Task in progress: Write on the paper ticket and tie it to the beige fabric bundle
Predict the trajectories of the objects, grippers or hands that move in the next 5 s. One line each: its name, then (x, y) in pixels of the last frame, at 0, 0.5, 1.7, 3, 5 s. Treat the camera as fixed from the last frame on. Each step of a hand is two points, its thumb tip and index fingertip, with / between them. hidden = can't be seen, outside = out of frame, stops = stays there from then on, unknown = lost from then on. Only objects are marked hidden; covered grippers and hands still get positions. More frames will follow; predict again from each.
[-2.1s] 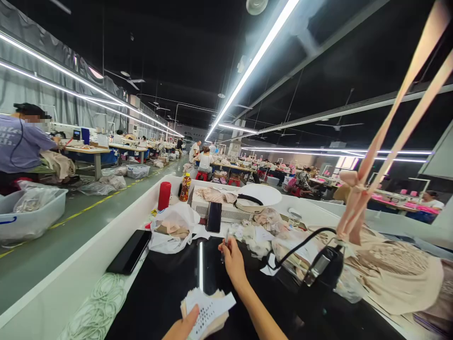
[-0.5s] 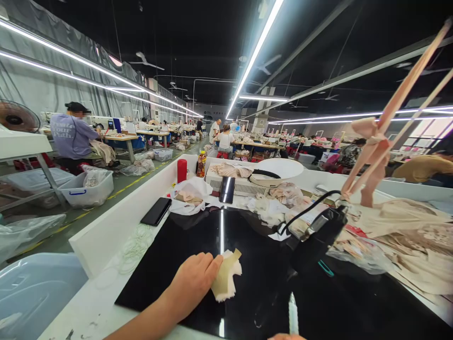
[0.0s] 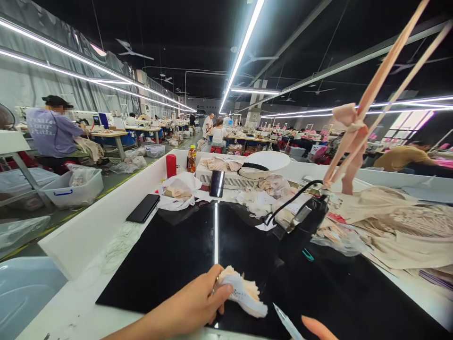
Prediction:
beige fabric bundle with white paper ticket: (242, 292) (243, 309) (244, 310) (244, 310) hidden
clear plastic pen: hidden (283, 321) (292, 323) (292, 320) hidden
left hand: (232, 286)/(228, 289) (262, 295)/(256, 321) (248, 292)/(251, 330) (250, 292)/(253, 327) unknown

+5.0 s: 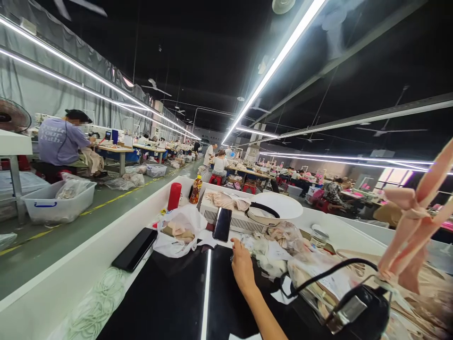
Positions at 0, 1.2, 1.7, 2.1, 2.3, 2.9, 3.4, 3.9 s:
beige fabric bundle with white paper ticket: hidden hidden hidden outside outside (402, 327) (392, 319) (343, 282)
right hand: (238, 251)/(230, 241) (206, 249)/(204, 245) unknown

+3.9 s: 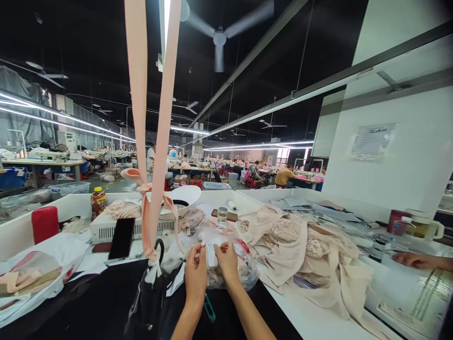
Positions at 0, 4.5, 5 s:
left hand: (205, 247)/(205, 247) outside outside
right hand: (215, 243)/(217, 243) outside outside

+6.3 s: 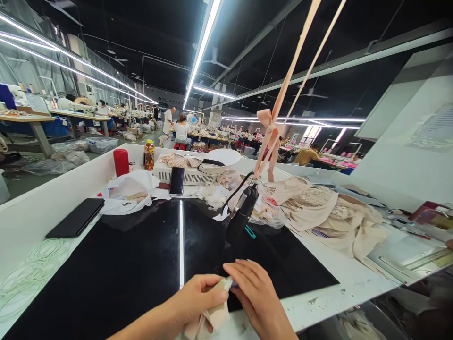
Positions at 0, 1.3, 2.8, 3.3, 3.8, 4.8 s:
beige fabric bundle tied with pale green string: (214, 307) (217, 301) hidden (225, 313) (224, 325) (222, 317)
left hand: (234, 291)/(231, 299) (234, 306)/(229, 295) unknown
right hand: (237, 282)/(224, 266) (234, 292)/(224, 289) unknown

